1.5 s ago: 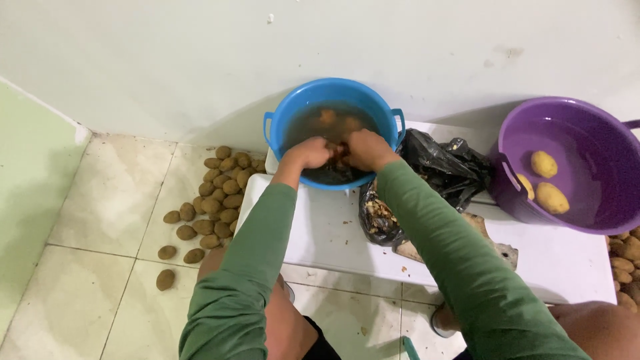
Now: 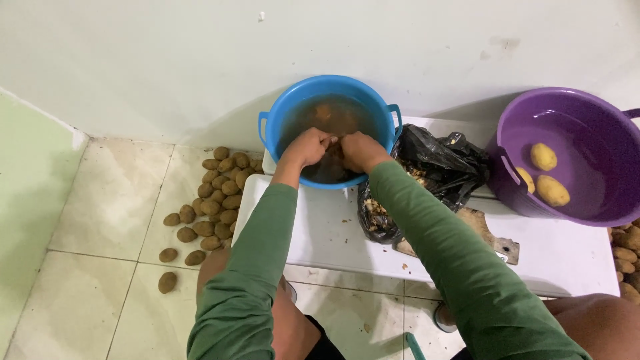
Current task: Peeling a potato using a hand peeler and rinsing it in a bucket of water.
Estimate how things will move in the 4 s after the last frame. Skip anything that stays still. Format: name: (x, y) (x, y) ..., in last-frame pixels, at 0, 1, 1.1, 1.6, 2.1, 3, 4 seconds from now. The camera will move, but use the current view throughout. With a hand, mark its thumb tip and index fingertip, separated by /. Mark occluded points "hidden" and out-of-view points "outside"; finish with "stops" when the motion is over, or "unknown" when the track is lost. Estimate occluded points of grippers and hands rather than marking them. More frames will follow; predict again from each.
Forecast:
left hand: (331, 140)/(334, 147) (325, 124)/(325, 138) (326, 132)/(324, 147) (341, 134)/(334, 132) (321, 129)/(320, 136) (319, 131)/(321, 151) (342, 129)/(330, 133)
right hand: (342, 154)/(352, 158) (334, 154)/(339, 153) (336, 154)/(344, 155) (330, 147)/(341, 149) (329, 153)/(336, 153) (322, 150)/(323, 132) (341, 126)/(345, 137)

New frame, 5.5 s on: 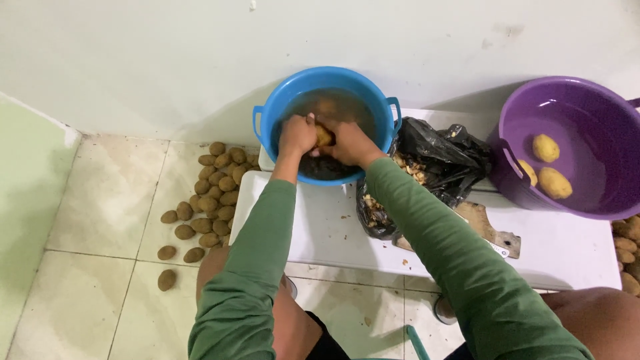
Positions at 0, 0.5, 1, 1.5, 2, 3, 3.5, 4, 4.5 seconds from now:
yellow-brown unpeeled potato: (322, 135) (331, 129) (331, 122) (331, 126) (330, 140) (333, 129) (325, 131) (328, 137) (333, 134)
left hand: (312, 114)/(312, 130) (326, 110)/(330, 112) (316, 109)/(321, 132) (322, 110)/(327, 133) (316, 132)/(315, 141) (338, 118)/(331, 126) (323, 119)/(315, 128) (318, 124)/(321, 135) (333, 124)/(328, 125)
right hand: (307, 147)/(313, 123) (329, 115)/(337, 140) (339, 114)/(338, 125) (344, 107)/(341, 123) (330, 144)/(326, 130) (343, 119)/(345, 128) (334, 124)/(329, 122) (336, 140)/(334, 142) (341, 141)/(345, 137)

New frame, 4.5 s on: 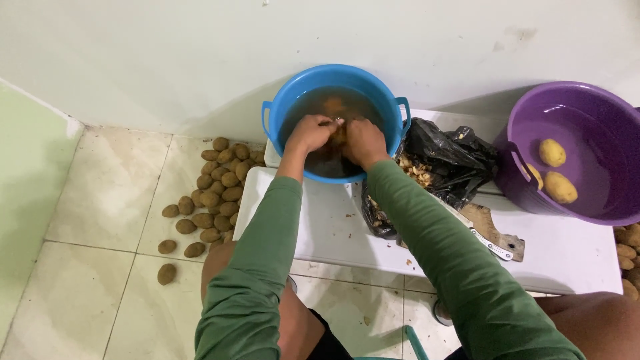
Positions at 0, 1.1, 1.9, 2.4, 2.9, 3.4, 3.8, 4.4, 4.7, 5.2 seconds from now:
yellow-brown unpeeled potato: (339, 133) (335, 137) (337, 132) (331, 132) (330, 138) (332, 140) (331, 134) (334, 133) (339, 122) (343, 111)
left hand: (340, 123)/(334, 124) (340, 121)/(339, 122) (334, 122)/(327, 133) (334, 115)/(318, 124) (338, 121)/(334, 111) (345, 131)/(344, 126) (332, 118)/(330, 127) (341, 134)/(331, 127) (337, 126)/(330, 111) (342, 126)/(342, 96)
right hand: (346, 140)/(351, 137) (330, 147)/(341, 135) (346, 142)/(350, 120) (334, 141)/(330, 118) (323, 155)/(321, 110) (352, 117)/(346, 120) (321, 148)/(327, 121) (346, 145)/(352, 147) (352, 136)/(356, 125) (359, 123)/(364, 121)

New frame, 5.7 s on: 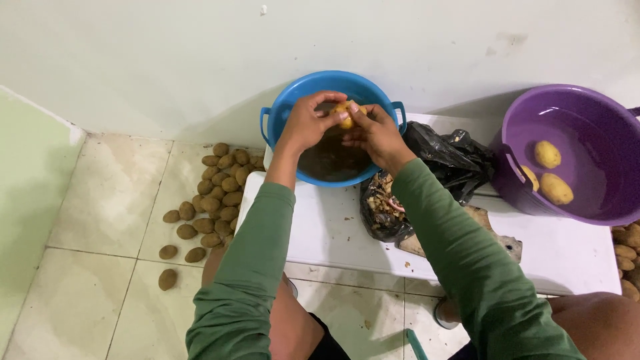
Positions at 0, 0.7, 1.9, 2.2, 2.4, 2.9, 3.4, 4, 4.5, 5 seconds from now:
yellow-brown unpeeled potato: (346, 114) (349, 105) (345, 115) (353, 114) (356, 114) (359, 106) (357, 108) (350, 116) (321, 117) (311, 112)
left hand: (347, 119)/(346, 98) (323, 126)/(317, 118) (319, 124)/(320, 103) (332, 135)/(326, 99) (328, 117)/(324, 124) (334, 115)/(330, 101) (322, 131)/(324, 116) (346, 135)/(355, 96) (328, 132)/(319, 105) (319, 128)/(313, 94)
right hand: (351, 105)/(352, 109) (342, 116)/(355, 95) (339, 129)/(350, 106) (342, 125)/(358, 88) (345, 123)/(363, 85) (343, 116)/(361, 92) (346, 120)/(358, 99) (345, 121)/(361, 94) (342, 128)/(341, 125) (349, 114)/(349, 112)

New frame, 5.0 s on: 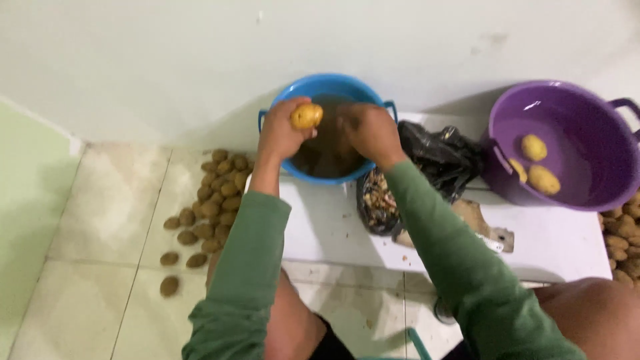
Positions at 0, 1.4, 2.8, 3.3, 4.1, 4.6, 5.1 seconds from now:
yellow-brown unpeeled potato: (306, 117) (367, 148) (367, 143) (383, 158) (389, 166) (396, 170) (405, 171)
pink Y-shaped hand peeler: hidden (422, 189) (430, 222) (440, 198) (440, 216) (445, 175) (437, 165)
black plastic bag of peels: (418, 171) (418, 171) (418, 171) (418, 184) (418, 188) (456, 179) (456, 179)
left hand: (314, 132)/(308, 100) (375, 145)/(363, 132) (372, 140)/(367, 128) (385, 155)/(383, 144) (392, 164)/(389, 152) (388, 166)/(400, 152) (393, 157)/(408, 154)
right hand: (342, 117)/(342, 115) (434, 208)/(433, 197) (407, 236)/(417, 241) (432, 216)/(430, 204) (448, 232)/(451, 220) (442, 202)/(445, 180) (433, 188)/(437, 169)

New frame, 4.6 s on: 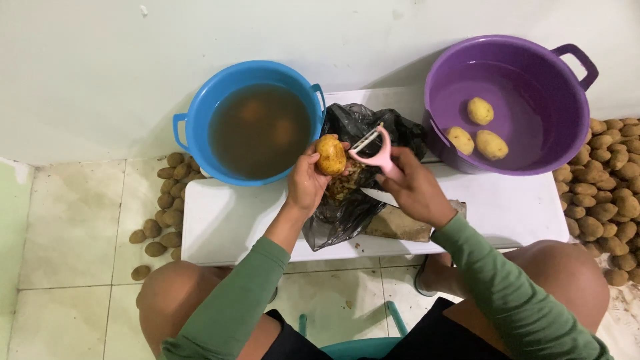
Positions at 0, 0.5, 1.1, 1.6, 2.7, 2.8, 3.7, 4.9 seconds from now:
yellow-brown unpeeled potato: (330, 155) (340, 155) (322, 140) (343, 152) (339, 146) stops
pink Y-shaped hand peeler: (377, 154) (355, 149) (346, 164) (353, 148) (349, 151) (349, 150) (348, 153) (347, 156)
left hand: (318, 152)/(333, 135) (322, 143)/(341, 136) (300, 131)/(329, 124) (321, 139)/(342, 133) (318, 141)/(337, 134) (319, 136)/(342, 130) (314, 136)/(339, 129) (310, 131)/(336, 128)
right hand: (380, 182)/(384, 157) (360, 173)/(361, 152) (355, 190)/(349, 165) (364, 176)/(363, 146) (359, 184)/(358, 151) (359, 184)/(358, 151) (358, 187)/(357, 155) (355, 192)/(355, 159)

